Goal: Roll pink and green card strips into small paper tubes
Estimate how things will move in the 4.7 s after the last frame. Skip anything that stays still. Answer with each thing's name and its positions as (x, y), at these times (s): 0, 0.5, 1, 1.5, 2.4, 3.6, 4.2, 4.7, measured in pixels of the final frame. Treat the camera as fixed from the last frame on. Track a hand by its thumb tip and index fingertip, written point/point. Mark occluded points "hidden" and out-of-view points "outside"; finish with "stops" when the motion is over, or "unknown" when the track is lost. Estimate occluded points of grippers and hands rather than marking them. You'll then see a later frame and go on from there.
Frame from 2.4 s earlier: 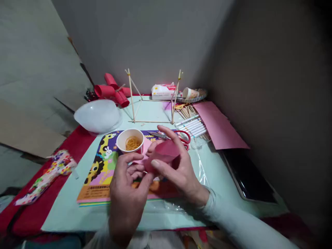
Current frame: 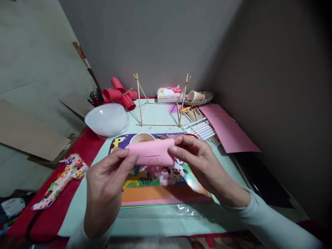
pink card strip: (152, 153) (155, 160) (152, 164) (163, 163) (151, 185) (146, 180) (145, 173) (145, 169)
left hand: (137, 153)/(135, 154) (142, 152)/(140, 156) (145, 152)/(139, 160) (139, 157)/(134, 146) (131, 186)/(135, 181) (143, 183)/(146, 186) (145, 179)/(145, 172) (141, 176)/(144, 172)
right hand: (168, 147)/(171, 152) (168, 153)/(166, 136) (170, 168)/(156, 161) (175, 153)/(167, 151) (156, 176)/(150, 155) (128, 208)/(127, 169) (140, 187)/(143, 165) (140, 182)/(143, 169)

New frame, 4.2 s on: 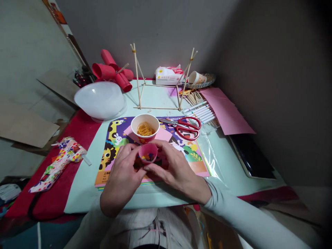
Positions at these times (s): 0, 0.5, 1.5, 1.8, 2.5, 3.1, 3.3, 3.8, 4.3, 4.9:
pink card strip: (148, 154) (148, 150) (147, 152) (161, 183) (147, 163) (137, 145) (146, 141) (157, 141) (155, 138) (156, 138)
left hand: (148, 159)/(148, 153) (144, 157)/(146, 153) (146, 156)/(146, 152) (134, 152)/(138, 141) (134, 153)/(132, 148) (128, 144)/(125, 148) (135, 141)/(132, 143) (144, 135)/(148, 131) (141, 138)/(144, 149) (142, 143)/(142, 148)
right hand: (145, 166)/(147, 146) (145, 161)/(146, 150) (148, 161)/(146, 151) (163, 176)/(155, 161) (165, 156)/(157, 128) (167, 144)/(147, 137) (172, 138)/(156, 132) (179, 134)/(165, 125) (180, 136)/(167, 128) (182, 145)/(171, 129)

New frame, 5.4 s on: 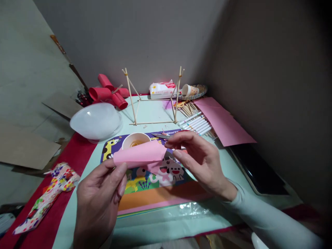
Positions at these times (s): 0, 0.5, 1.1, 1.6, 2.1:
pink card strip: (140, 154) (142, 159) (142, 158) (144, 158) (152, 156)
left hand: (130, 163)/(126, 167) (134, 165)/(128, 166) (134, 162)/(127, 163) (133, 161)/(126, 165) (138, 171)/(137, 178)
right hand: (170, 153)/(171, 143) (158, 168)/(159, 151) (158, 167)/(158, 165) (161, 159)/(164, 144) (169, 151)/(173, 138)

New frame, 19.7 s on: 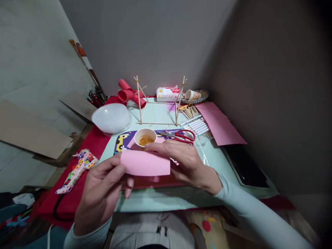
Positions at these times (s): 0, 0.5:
pink card strip: (146, 163) (168, 149)
left hand: (130, 165)/(128, 166) (151, 160)/(162, 151)
right hand: (163, 159)/(144, 149) (177, 139)/(170, 128)

